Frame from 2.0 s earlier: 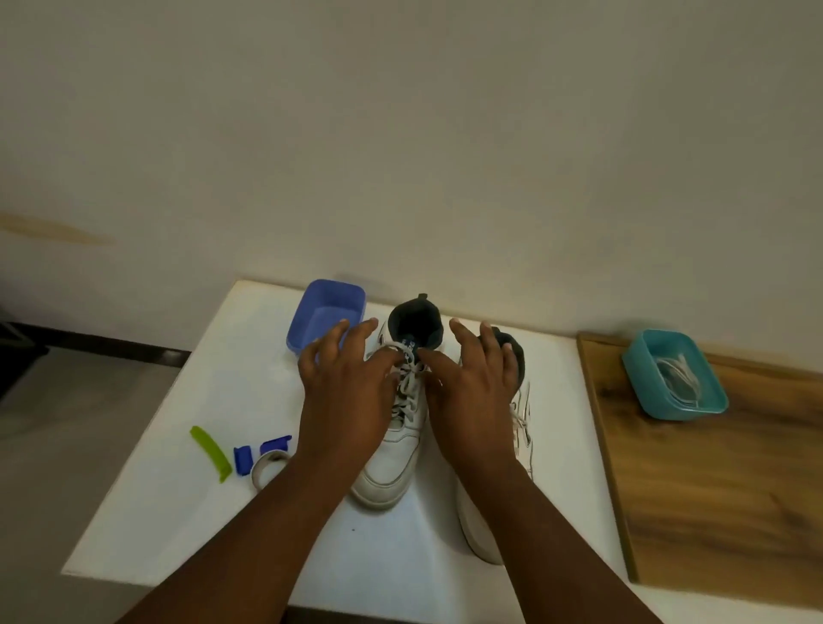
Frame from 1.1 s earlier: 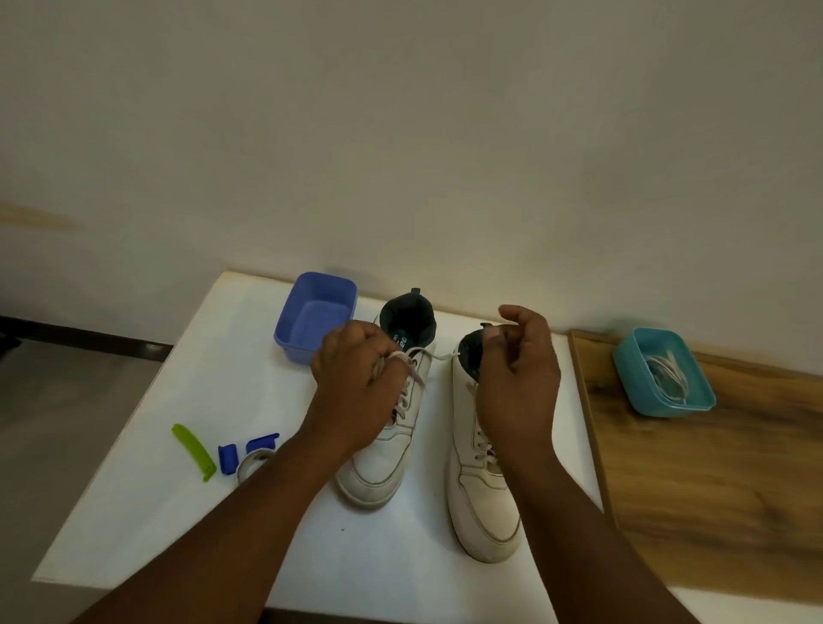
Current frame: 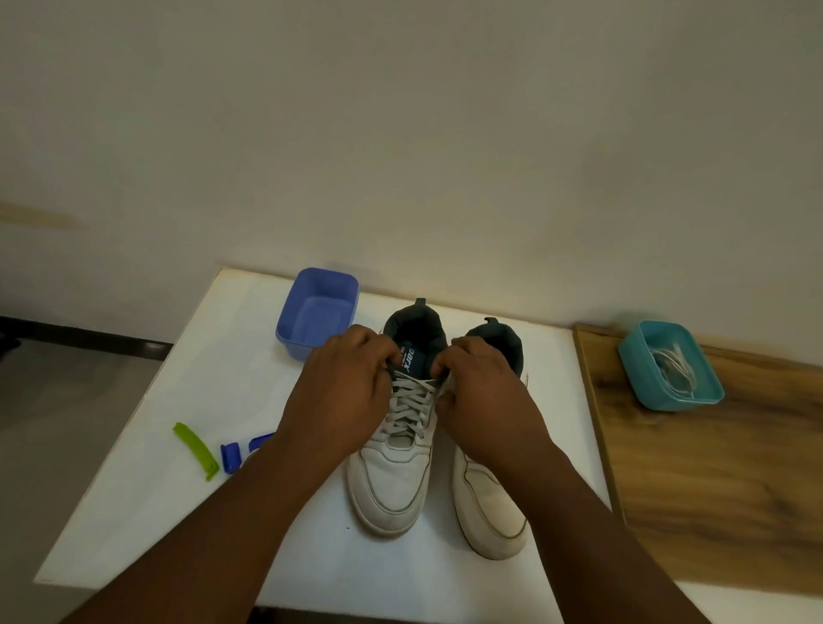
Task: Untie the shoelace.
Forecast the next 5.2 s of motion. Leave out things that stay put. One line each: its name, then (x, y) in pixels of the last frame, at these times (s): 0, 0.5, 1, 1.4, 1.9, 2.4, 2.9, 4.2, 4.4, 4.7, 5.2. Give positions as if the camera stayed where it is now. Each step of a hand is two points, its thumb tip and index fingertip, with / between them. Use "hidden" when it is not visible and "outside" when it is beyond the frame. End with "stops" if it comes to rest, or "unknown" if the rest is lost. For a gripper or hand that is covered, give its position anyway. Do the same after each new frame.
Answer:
white shoelace: (408, 396) (406, 391) (405, 392) (436, 392) (416, 403) (418, 405) (402, 406) (412, 406) (410, 400) (416, 406) (401, 402)
left hand: (383, 362)/(393, 356) (375, 368)/(393, 356) (378, 365)/(393, 353) (422, 384)/(414, 377) (409, 360)/(405, 357) (417, 377)/(411, 368) (330, 308)/(335, 355) (405, 368)/(401, 367) (368, 333)/(366, 336) (412, 375)/(408, 371) (314, 305)/(335, 321)
right hand: (440, 387)/(432, 370) (454, 355)/(449, 356) (457, 342)/(446, 347) (563, 313)/(525, 331) (445, 373)/(428, 353) (454, 379)/(435, 351) (433, 372)/(423, 350) (452, 372)/(425, 365) (448, 374)/(426, 364) (450, 375)/(426, 364) (426, 372)/(422, 363)

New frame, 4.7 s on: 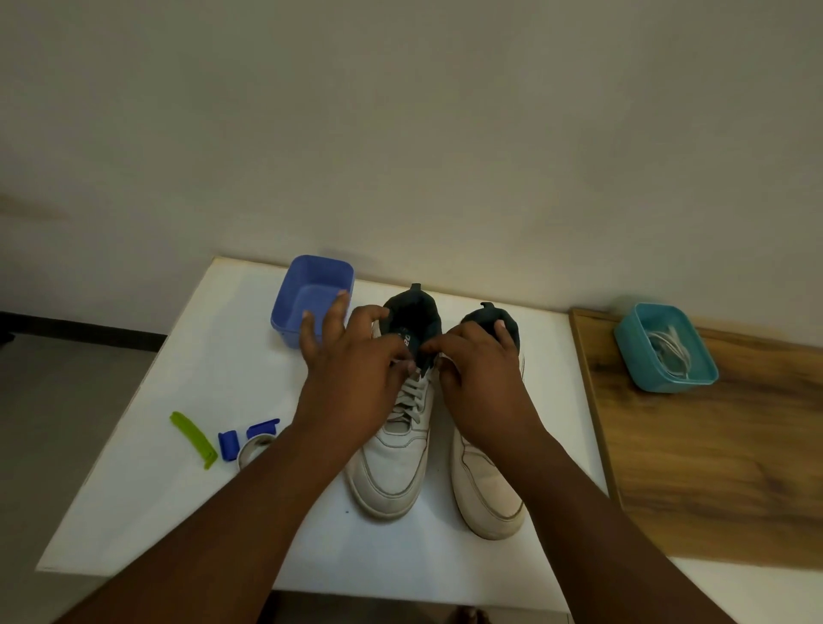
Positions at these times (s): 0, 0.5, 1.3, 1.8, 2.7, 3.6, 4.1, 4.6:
white shoelace: (411, 390) (396, 384) (408, 378) (406, 375) (408, 387) (395, 393) (405, 390) (398, 395)
left hand: (407, 359)/(404, 356) (307, 289)/(328, 304) (382, 354)/(400, 337) (365, 353)/(389, 340) (398, 361)/(397, 347) (374, 350)/(392, 348) stops
right hand: (446, 359)/(422, 348) (421, 356)/(418, 347) (457, 362)/(457, 350) (479, 330)/(469, 340) (448, 344)/(442, 325) (402, 377)/(394, 372) (422, 346)/(417, 330) (400, 379)/(397, 375)

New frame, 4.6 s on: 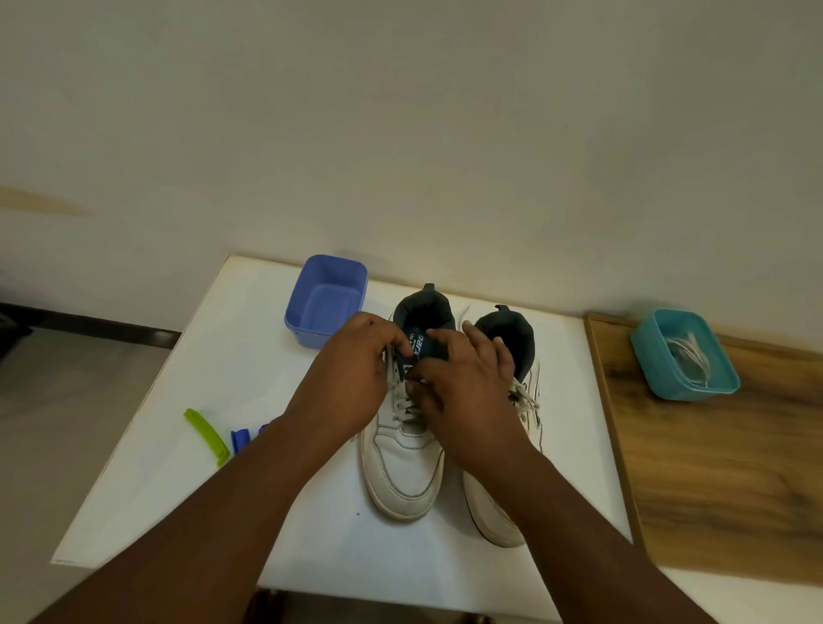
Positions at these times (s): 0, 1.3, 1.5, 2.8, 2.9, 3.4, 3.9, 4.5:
white sneaker: (405, 418) (422, 423) (419, 425) (412, 418) (413, 417) (419, 422) (419, 423) (411, 418)
white shoelace: (408, 399) (438, 401) (437, 402) (419, 386) (418, 385) (430, 399) (433, 403) (415, 399)
left hand: (382, 355)/(407, 347) (433, 381)/(429, 376) (426, 371)/(422, 366) (384, 315)/(391, 328) (373, 312)/(390, 324) (437, 380)/(433, 342) (426, 381)/(428, 374) (351, 293)/(370, 304)
right hand: (410, 383)/(407, 379) (545, 300)/(517, 328) (452, 364)/(434, 348) (457, 365)/(437, 343) (457, 364)/(436, 344) (465, 367)/(438, 345) (466, 366)/(439, 346) (459, 360)/(437, 345)

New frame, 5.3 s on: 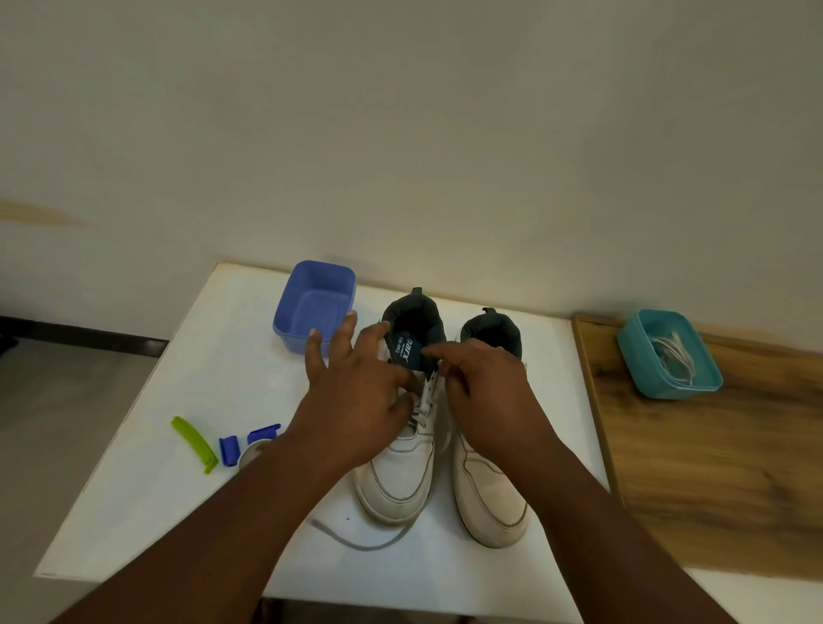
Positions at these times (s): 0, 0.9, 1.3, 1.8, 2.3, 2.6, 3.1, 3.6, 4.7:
white shoelace: (420, 409) (410, 407) (418, 410) (424, 412) (409, 408) (422, 412) (413, 412) (404, 417) (423, 389)
left hand: (417, 388)/(417, 380) (384, 348)/(379, 344) (411, 376)/(408, 375) (422, 386)/(417, 379) (368, 351)/(366, 341) (420, 388)/(414, 377) (383, 370)/(370, 391) (382, 367)/(379, 358) (390, 349)/(377, 377)
right hand: (451, 367)/(424, 347) (453, 376)/(429, 367) (449, 375)/(427, 364) (451, 374)/(429, 364) (453, 371)/(432, 363) (456, 374)/(432, 366) (456, 371)/(433, 365) (413, 396)/(413, 387) (491, 346)/(485, 352)

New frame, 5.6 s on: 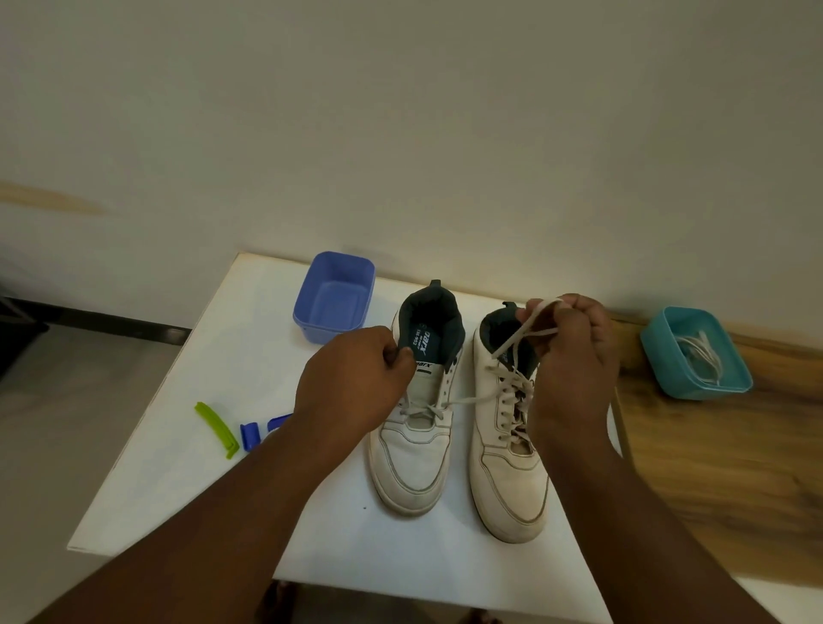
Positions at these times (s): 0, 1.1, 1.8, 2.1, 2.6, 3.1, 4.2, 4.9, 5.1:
white sneaker: (419, 412) (412, 406) (408, 403) (400, 405) (405, 404) (408, 403) (408, 403) (417, 413) (417, 412)
white shoelace: (478, 392) (418, 401) (416, 388) (400, 401) (408, 397) (430, 369) (427, 372) (464, 401) (438, 402)
left hand: (407, 341)/(391, 364) (386, 348)/(373, 374) (391, 342)/(381, 368) (394, 342)/(384, 364) (393, 342)/(384, 365) (392, 343)/(382, 371) (394, 346)/(379, 373) (431, 389)/(425, 382) (428, 385)/(421, 379)
right hand: (560, 314)/(541, 309) (445, 371)/(445, 390) (452, 367)/(448, 367) (409, 394)/(405, 394) (424, 382)/(411, 363) (520, 316)/(504, 321) (467, 332)/(458, 339) (591, 313)/(545, 328) (551, 346)/(505, 379)

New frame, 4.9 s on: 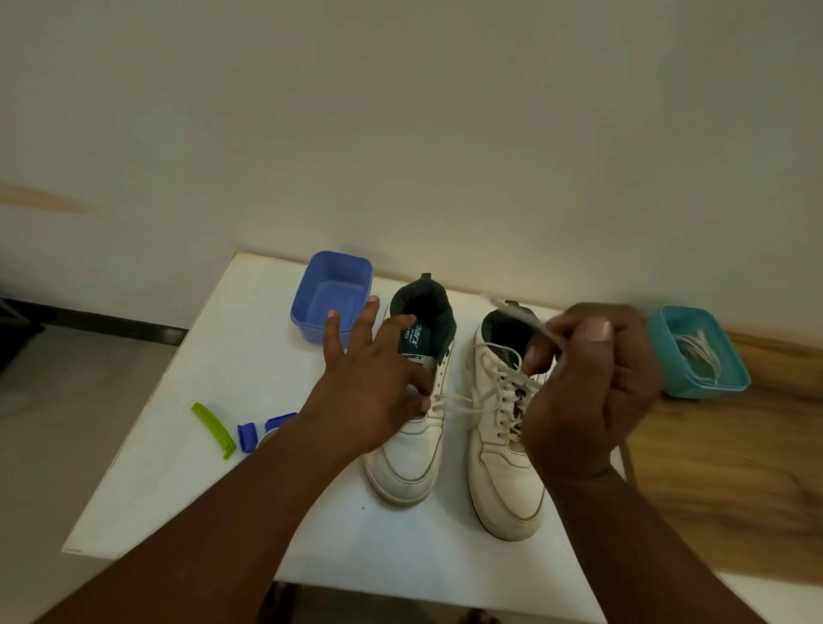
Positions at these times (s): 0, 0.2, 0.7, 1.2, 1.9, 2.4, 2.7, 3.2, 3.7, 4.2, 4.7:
white sneaker: (420, 414) (420, 413) (418, 407) (418, 409) (415, 406) (419, 407) (417, 406) (411, 405) (404, 405) (403, 406) (410, 403)
white shoelace: (469, 403) (441, 403) (433, 398) (430, 397) (418, 362) (432, 390) (408, 342) (379, 396) (402, 407) (398, 409) (416, 390)
left hand: (434, 390)/(428, 384) (431, 386)/(424, 380) (407, 363)/(408, 346) (410, 349)/(402, 344) (378, 304)/(377, 306) (429, 369)/(418, 350) (381, 314)/(380, 317) (355, 298)/(369, 309) (410, 337)/(377, 371) (396, 348)/(385, 372) (395, 346)/(386, 369)
right hand: (596, 315)/(550, 331) (557, 349)/(510, 381) (461, 362)/(445, 355) (445, 367)/(446, 356) (466, 364)/(442, 349) (471, 371)/(440, 357) (463, 363)/(443, 359) (423, 389)/(418, 367) (404, 402)/(406, 401) (397, 412)/(401, 403) (438, 383)/(430, 356)

